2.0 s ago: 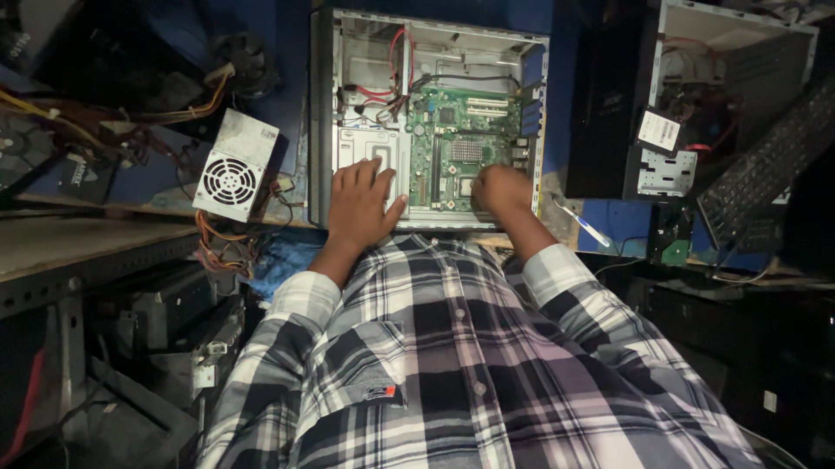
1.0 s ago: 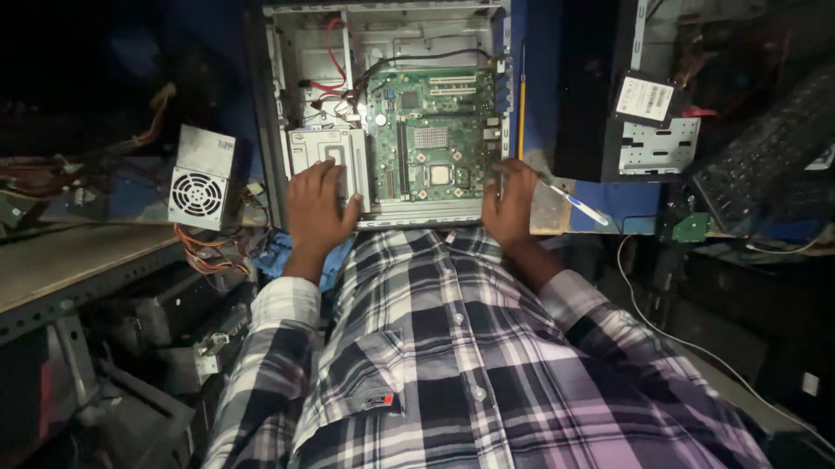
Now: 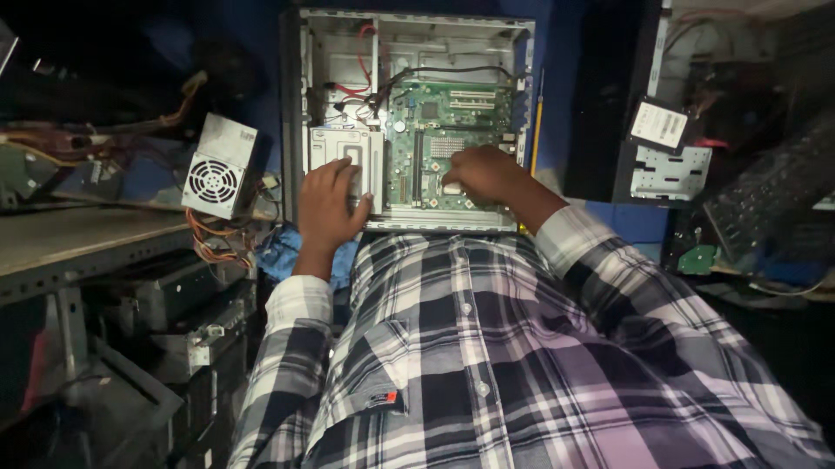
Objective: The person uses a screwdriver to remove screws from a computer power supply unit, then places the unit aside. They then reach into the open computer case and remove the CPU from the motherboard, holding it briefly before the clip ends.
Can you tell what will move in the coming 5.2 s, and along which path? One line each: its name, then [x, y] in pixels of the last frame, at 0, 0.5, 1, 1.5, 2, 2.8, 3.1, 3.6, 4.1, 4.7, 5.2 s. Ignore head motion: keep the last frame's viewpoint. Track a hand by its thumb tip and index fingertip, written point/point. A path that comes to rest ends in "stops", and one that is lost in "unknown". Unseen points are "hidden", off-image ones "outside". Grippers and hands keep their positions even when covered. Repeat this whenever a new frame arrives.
square silver CPU chip: [453, 185] [449, 185] [448, 185] [447, 185] [469, 205] [476, 240] [466, 251] [484, 286] [479, 309] [476, 308] [469, 302]
left hand: [368, 195]/[357, 168] [365, 194]/[355, 167] [366, 194]/[355, 167] [365, 194]/[353, 167] [363, 192]/[349, 165] [374, 183]/[365, 163] [439, 248]/[462, 224] [448, 309]/[466, 247] [458, 330]/[462, 271] [465, 338]/[463, 277] [461, 332]/[461, 275]
right hand: [464, 186]/[448, 185] [461, 194]/[446, 186] [450, 201]/[448, 185] [446, 197]/[443, 175] [484, 218]/[485, 173] [468, 265]/[486, 203] [451, 273]/[459, 203] [474, 310]/[491, 233] [483, 335]/[492, 257] [490, 344]/[490, 259] [490, 344]/[485, 257]

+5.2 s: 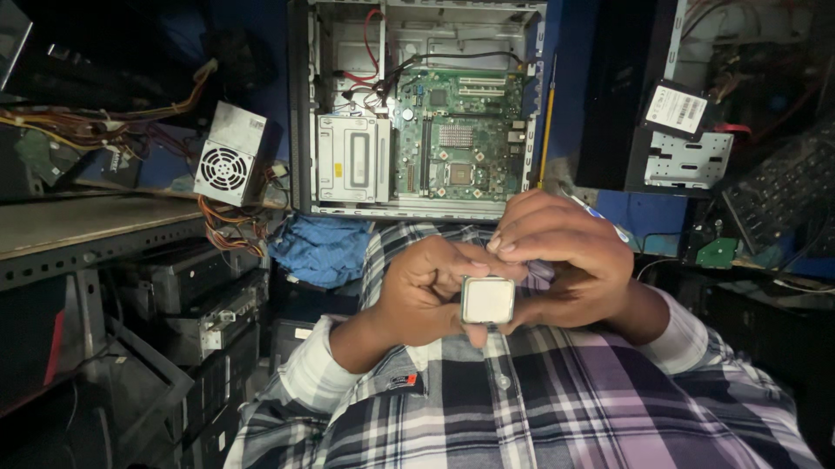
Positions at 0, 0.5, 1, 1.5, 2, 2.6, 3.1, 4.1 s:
square silver CPU chip: [488, 301] [488, 299] [488, 297] [488, 295] [489, 286] [483, 253] [512, 160] [493, 164]
left hand: [476, 325]/[477, 267] [478, 321]/[479, 263] [474, 321]/[478, 264] [478, 325]/[478, 262] [480, 313]/[488, 250] [476, 256]/[496, 227] [403, 172]/[401, 154] [408, 172]/[400, 145]
right hand: [506, 338]/[504, 250] [504, 333]/[505, 248] [503, 330]/[504, 249] [504, 330]/[505, 248] [498, 327]/[508, 244] [485, 279]/[481, 232] [500, 175]/[508, 144] [495, 180]/[500, 167]

